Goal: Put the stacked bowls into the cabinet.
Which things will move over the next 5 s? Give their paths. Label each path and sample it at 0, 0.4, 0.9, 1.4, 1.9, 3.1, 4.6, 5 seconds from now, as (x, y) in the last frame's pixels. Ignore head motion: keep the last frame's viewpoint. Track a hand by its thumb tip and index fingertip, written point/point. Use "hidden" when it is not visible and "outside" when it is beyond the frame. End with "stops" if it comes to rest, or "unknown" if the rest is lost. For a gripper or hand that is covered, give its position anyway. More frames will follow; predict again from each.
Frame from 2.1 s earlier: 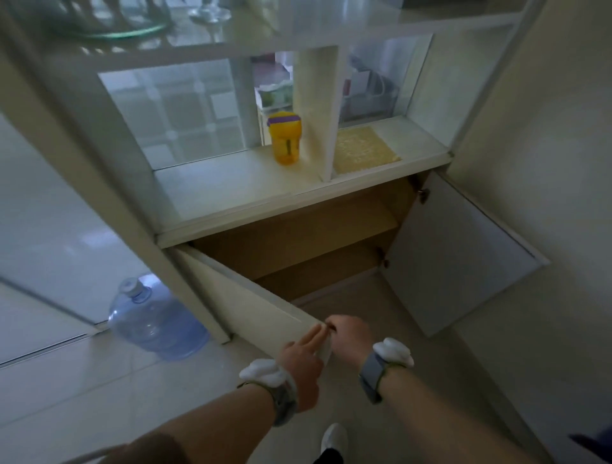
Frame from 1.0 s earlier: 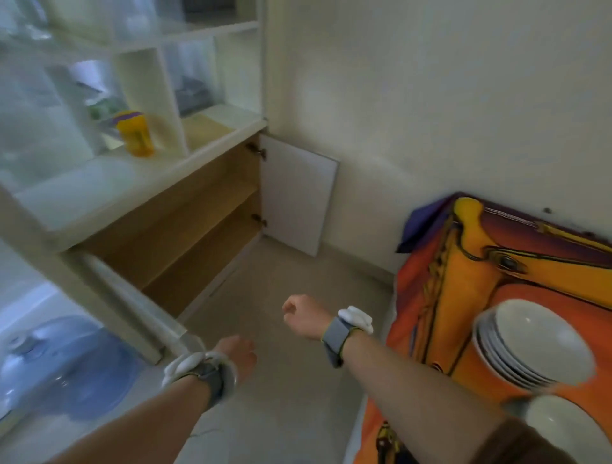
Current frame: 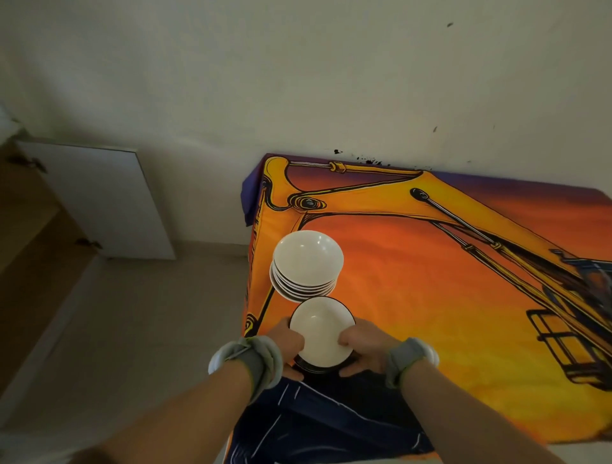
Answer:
stack of black-rimmed bowls: (322, 333) (323, 333) (216, 341) (8, 316) outside outside outside outside
left hand: (302, 344)/(299, 322) (303, 344)/(306, 323) (187, 351)/(209, 328) outside/(15, 311) outside outside outside outside
right hand: (341, 343)/(337, 326) (340, 350)/(331, 327) (230, 365)/(230, 342) (31, 332)/(28, 321) outside outside outside outside

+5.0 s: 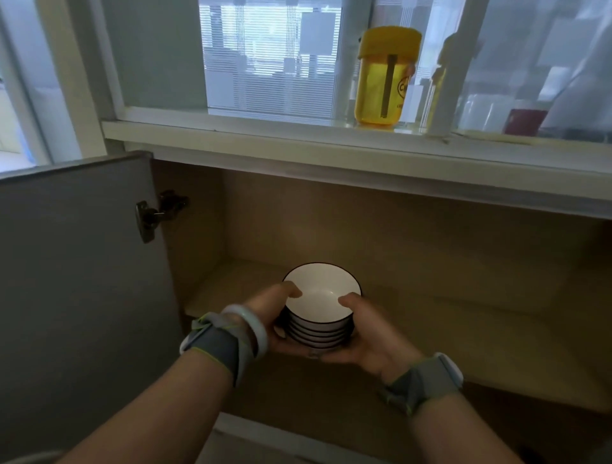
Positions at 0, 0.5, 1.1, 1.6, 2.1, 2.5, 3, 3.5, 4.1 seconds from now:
stack of black-rimmed bowls: (321, 304) (317, 307) (314, 296) (314, 293) (313, 278) (311, 270) stops
left hand: (301, 297)/(294, 302) (300, 294)/(293, 303) (300, 282)/(294, 294) (309, 326)/(294, 293) (314, 307)/(299, 282) (311, 298)/(298, 280) (283, 316)/(282, 308) (285, 305)/(287, 313) (391, 80)/(405, 90)
right hand: (339, 301)/(342, 297) (335, 306)/(336, 302) (329, 290)/(330, 292) (317, 326)/(335, 295) (312, 312)/(332, 280) (309, 306)/(329, 276) (318, 334)/(342, 300) (323, 327)/(332, 322) (538, 27)/(491, 98)

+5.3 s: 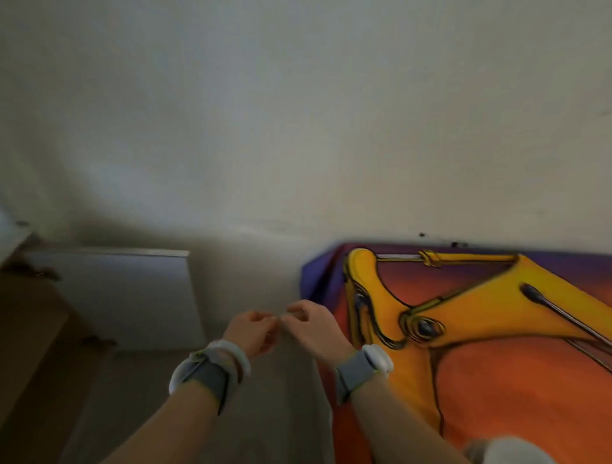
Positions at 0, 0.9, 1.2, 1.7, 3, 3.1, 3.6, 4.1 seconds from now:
stack of shallow white bowls: (512, 453) outside outside outside (172, 369) (132, 372) (19, 363) outside
left hand: (274, 320)/(276, 321) outside/(475, 436) (481, 463)/(467, 435) outside/(464, 443) (150, 382)/(157, 340) (103, 391)/(106, 350) (1, 406)/outside outside
right hand: (280, 317)/(285, 312) outside/(566, 453) outside outside (212, 363)/(210, 336) (171, 364)/(168, 339) (64, 348)/(42, 341) (30, 379)/(12, 382)

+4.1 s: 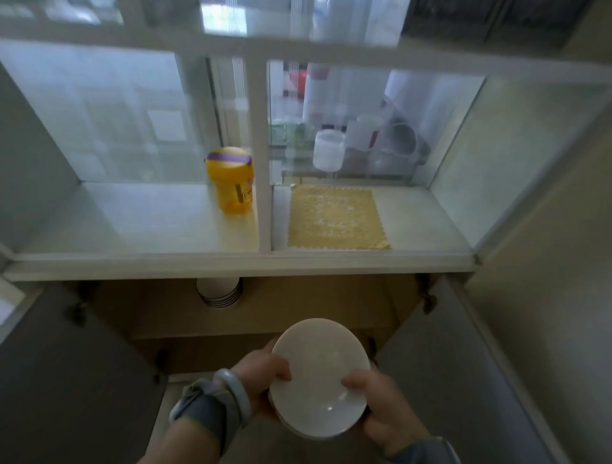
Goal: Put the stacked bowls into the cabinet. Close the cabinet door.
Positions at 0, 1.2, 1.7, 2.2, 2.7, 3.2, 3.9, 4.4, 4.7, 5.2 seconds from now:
stack of shallow white bowls: (319, 378) (295, 323) (294, 315) (292, 317) (294, 316) (298, 297) (298, 290) stops
left hand: (284, 374)/(291, 346) (276, 303)/(278, 306) (276, 298)/(280, 303) (273, 301)/(281, 305) (282, 306)/(283, 311) (287, 291)/(290, 291) (288, 289)/(282, 287) (249, 308)/(247, 302) (230, 311)/(238, 310) (187, 313)/(198, 314)
right hand: (337, 383)/(333, 363) (309, 327)/(311, 312) (309, 317)/(311, 305) (308, 309)/(307, 314) (307, 316)/(306, 314) (311, 294)/(309, 290) (312, 288)/(308, 286) (265, 320)/(263, 315) (233, 320)/(230, 319) (185, 316)/(182, 311)

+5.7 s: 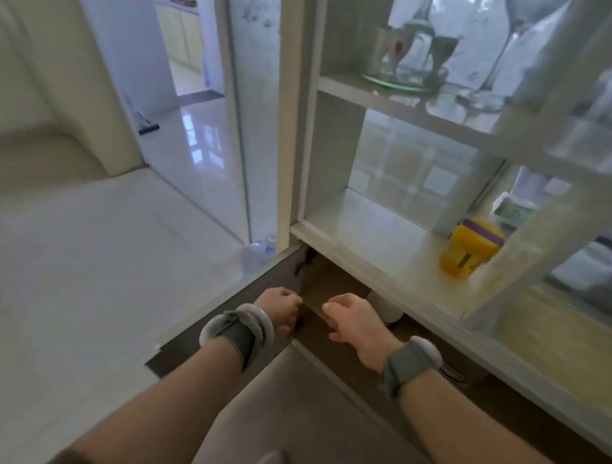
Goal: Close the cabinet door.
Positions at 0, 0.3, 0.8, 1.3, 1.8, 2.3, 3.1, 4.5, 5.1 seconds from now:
white left-hinged cabinet door: (234, 320) (233, 337) (232, 330) (254, 333) (333, 321) (358, 305) (393, 354) (393, 354) (352, 286)
white right-hinged cabinet door: outside outside outside outside outside outside outside outside (521, 446)
left hand: (296, 299)/(298, 302) (214, 301)/(212, 289) (190, 324)/(189, 325) (246, 368)/(236, 369) (383, 367)/(379, 386) (423, 330)/(419, 341) outside (459, 420)/(459, 422) (448, 328)/(444, 338)
right hand: (327, 303)/(326, 300) (271, 319)/(272, 317) (260, 349)/(264, 349) (289, 376)/(290, 374) (387, 420)/(380, 420) (463, 417)/(452, 419) outside outside (465, 374)/(459, 375)

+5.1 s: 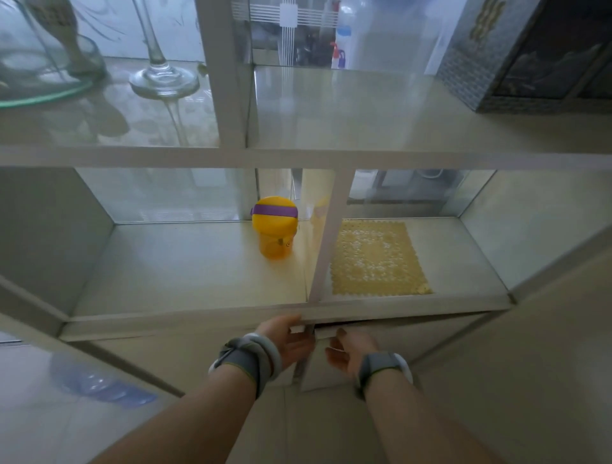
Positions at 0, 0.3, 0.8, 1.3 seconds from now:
white left-hinged cabinet door: (186, 359) (196, 351) (195, 352) (205, 388)
white right-hinged cabinet door: (392, 346) (394, 341) (391, 340) (385, 371)
left hand: (301, 315)/(304, 323) (295, 309)/(305, 318) (295, 310)/(304, 318) (294, 378)/(301, 381)
right hand: (335, 332)/(332, 337) (338, 328)/(330, 327) (335, 325)/(329, 326) (357, 406)/(349, 408)

